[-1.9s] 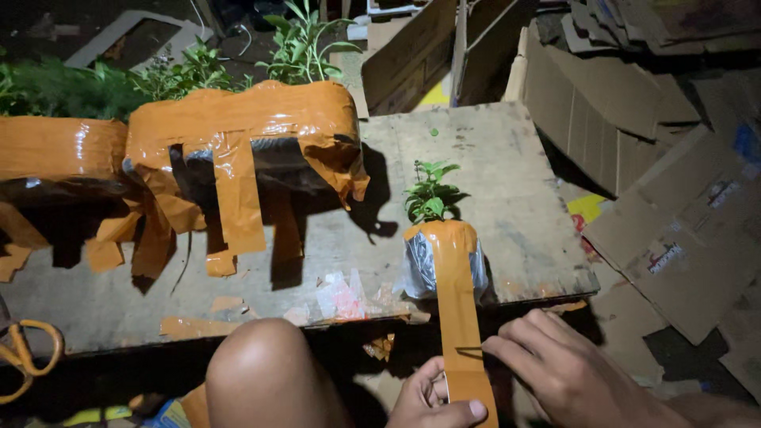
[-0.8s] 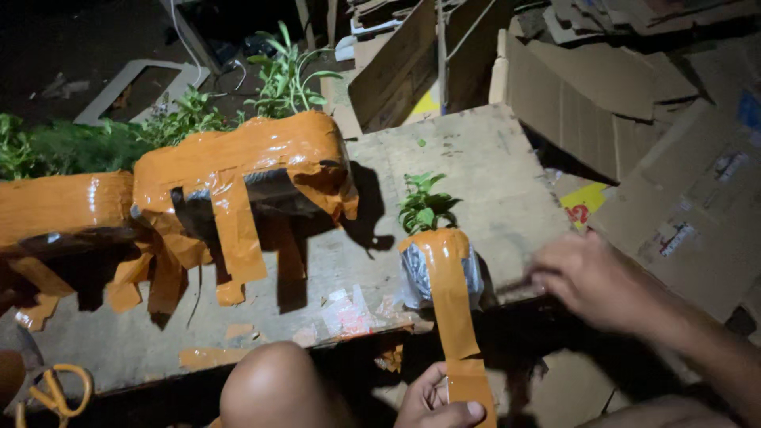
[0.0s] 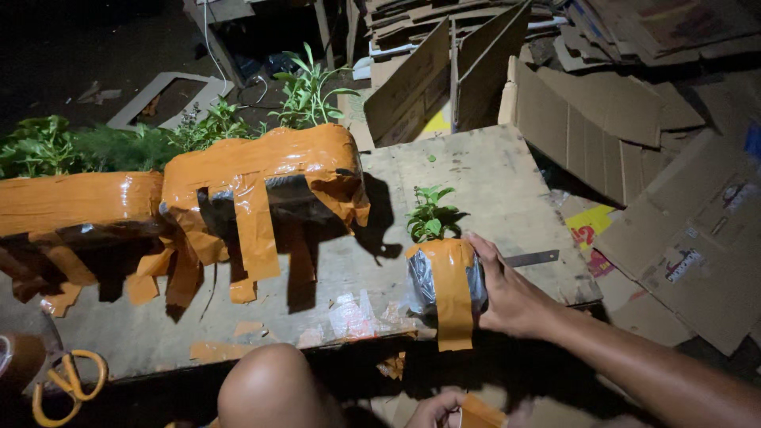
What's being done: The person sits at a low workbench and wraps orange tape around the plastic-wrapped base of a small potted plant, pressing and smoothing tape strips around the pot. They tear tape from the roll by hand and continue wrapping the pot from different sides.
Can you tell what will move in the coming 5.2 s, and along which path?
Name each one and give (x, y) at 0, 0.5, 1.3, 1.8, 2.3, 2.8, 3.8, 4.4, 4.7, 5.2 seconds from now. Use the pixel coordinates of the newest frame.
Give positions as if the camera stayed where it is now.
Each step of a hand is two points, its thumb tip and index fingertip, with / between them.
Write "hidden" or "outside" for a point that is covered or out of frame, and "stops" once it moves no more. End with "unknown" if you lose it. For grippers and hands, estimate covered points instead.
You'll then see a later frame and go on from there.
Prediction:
orange tape roll: (478, 415) (429, 388) (418, 168) (452, 212) (349, 238) (318, 270) (295, 287) (348, 264) (347, 263) (335, 261)
small plant in plastic-wrapped pot: (444, 263) (444, 263) (444, 263) (444, 263) (444, 263) (445, 261) (412, 266) (458, 261) (444, 258) (453, 260)
left hand: outside/(476, 395) (443, 403)/(435, 349) (458, 204)/(438, 146) (425, 181)/(436, 181) (297, 200)/(325, 202) (268, 239)/(299, 233) (245, 247)/(279, 237) (305, 222)/(337, 220) (303, 221)/(336, 219) (292, 221)/(327, 214)
right hand: (460, 323)/(475, 231) (527, 324)/(504, 235) (498, 254)/(497, 188) (477, 260)/(466, 225) (504, 225)/(501, 218) (498, 260)/(490, 269) (418, 306)/(438, 251) (473, 296)/(439, 278) (460, 306)/(409, 268) (425, 310)/(424, 280)

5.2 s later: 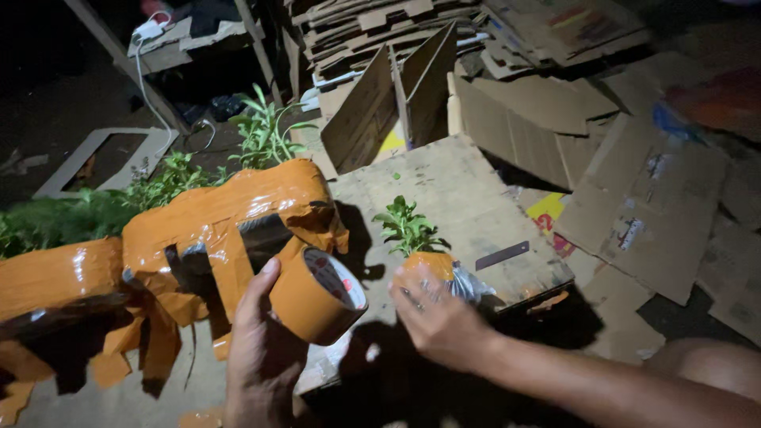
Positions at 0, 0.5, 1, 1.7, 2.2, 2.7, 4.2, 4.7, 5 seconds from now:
orange tape roll: (319, 295) (332, 287) (457, 275) (458, 321) (459, 330) (453, 339) (483, 402) (497, 408) (483, 406)
left hand: (268, 263)/(302, 249) (283, 261)/(307, 256) (425, 230)/(438, 234) (416, 239)/(412, 226) (423, 251)/(392, 236) (426, 247)/(421, 240) (444, 324)/(404, 295) (478, 381)/(479, 367) (482, 391)/(477, 369)
right hand: (413, 325)/(407, 295) (439, 407)/(439, 391) (496, 294)/(474, 280) (459, 323)/(444, 314) (458, 333)/(443, 319) (456, 354)/(442, 336) (486, 394)/(487, 390) (462, 323)/(431, 283) (458, 346)/(419, 290)

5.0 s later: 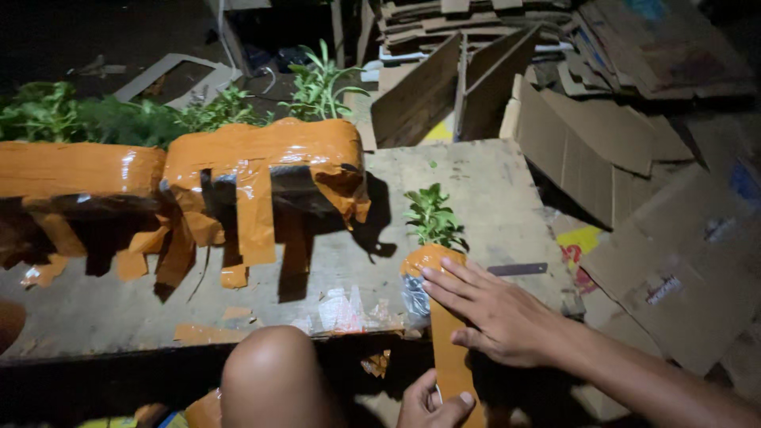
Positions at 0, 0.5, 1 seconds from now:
thin metal cutter blade: (517, 269) (511, 269) (516, 230)
left hand: (463, 396)/(463, 374) (453, 404)/(456, 373) (462, 414)/(460, 370)
right hand: (450, 344)/(428, 281) (529, 277)/(519, 257) (560, 259)/(554, 240)

